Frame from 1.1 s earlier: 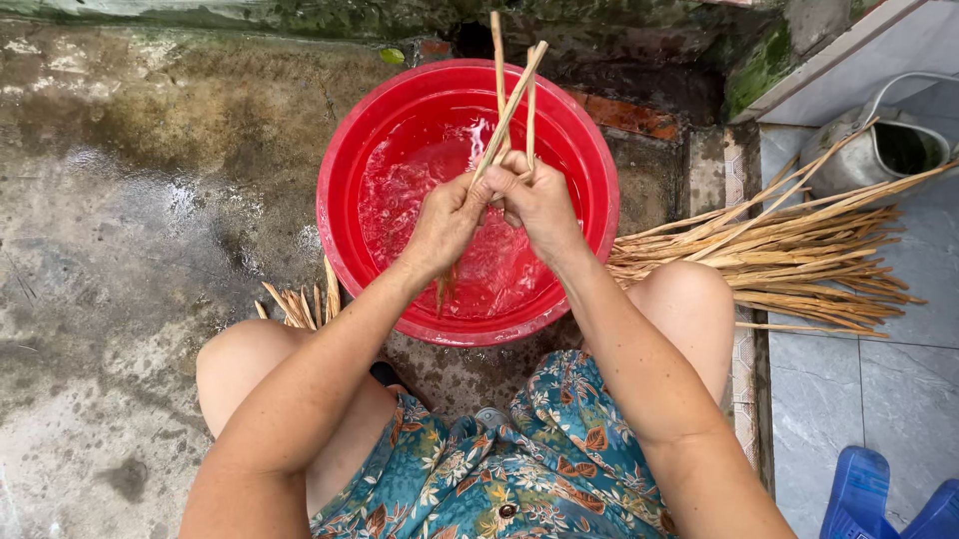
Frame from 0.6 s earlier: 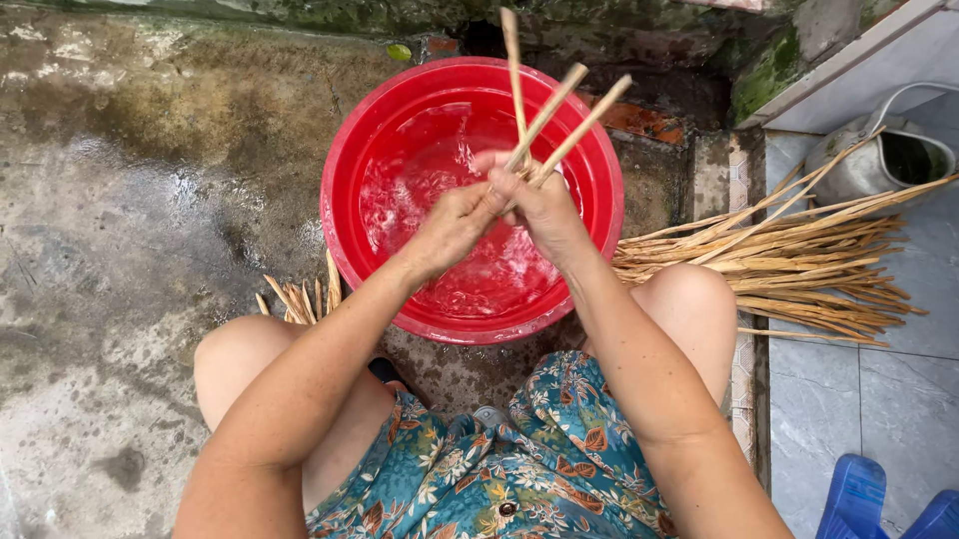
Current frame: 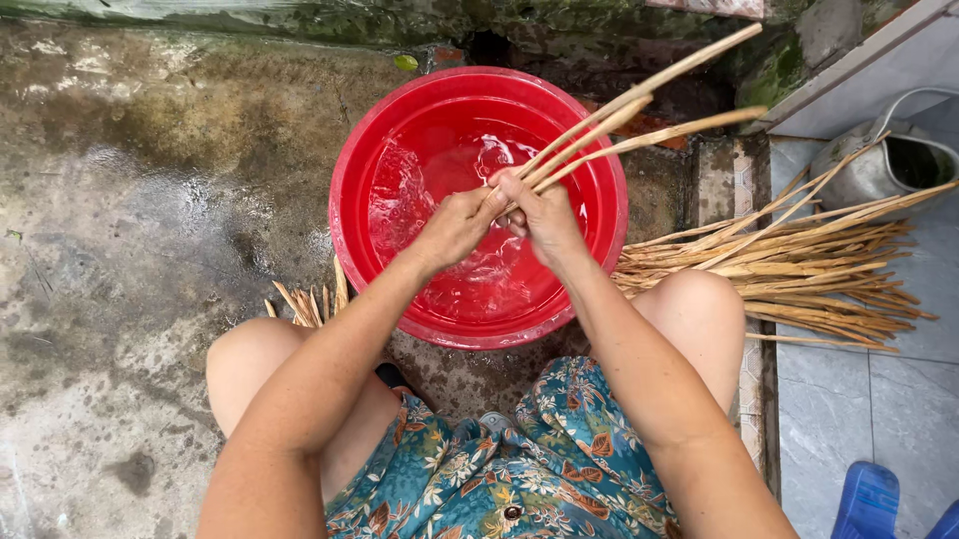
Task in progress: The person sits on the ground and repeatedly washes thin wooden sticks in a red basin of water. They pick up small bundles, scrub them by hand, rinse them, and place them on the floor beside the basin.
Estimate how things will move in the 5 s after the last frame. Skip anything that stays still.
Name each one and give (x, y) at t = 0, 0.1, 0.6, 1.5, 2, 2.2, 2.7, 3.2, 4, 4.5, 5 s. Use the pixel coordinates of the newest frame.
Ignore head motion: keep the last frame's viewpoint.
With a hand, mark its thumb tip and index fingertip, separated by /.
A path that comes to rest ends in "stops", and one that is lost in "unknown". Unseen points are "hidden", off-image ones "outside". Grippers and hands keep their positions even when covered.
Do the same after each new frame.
small bundle of thin tan sticks: (551, 162) (555, 158) (568, 154) (540, 144) (546, 143) (559, 166) (553, 164) (523, 178) (492, 182) (499, 202) (508, 211)
left hand: (506, 188)/(515, 214) (514, 196)/(517, 222) (517, 222)/(518, 232) (490, 217)/(499, 230) (498, 217)/(503, 236) (515, 227)/(516, 251) (510, 249)/(519, 252) (496, 240)/(507, 246) (353, 222)/(359, 235) (421, 253)/(408, 255) (441, 283)/(433, 284)
right hand: (506, 172)/(494, 180) (518, 166)/(506, 181) (528, 162)/(525, 163) (590, 143)/(562, 151) (496, 194)/(494, 199) (558, 146)/(547, 156) (533, 173)/(527, 176) (490, 197)/(489, 201) (678, 140)/(656, 143) (527, 210)/(586, 171) (518, 254)/(529, 246)

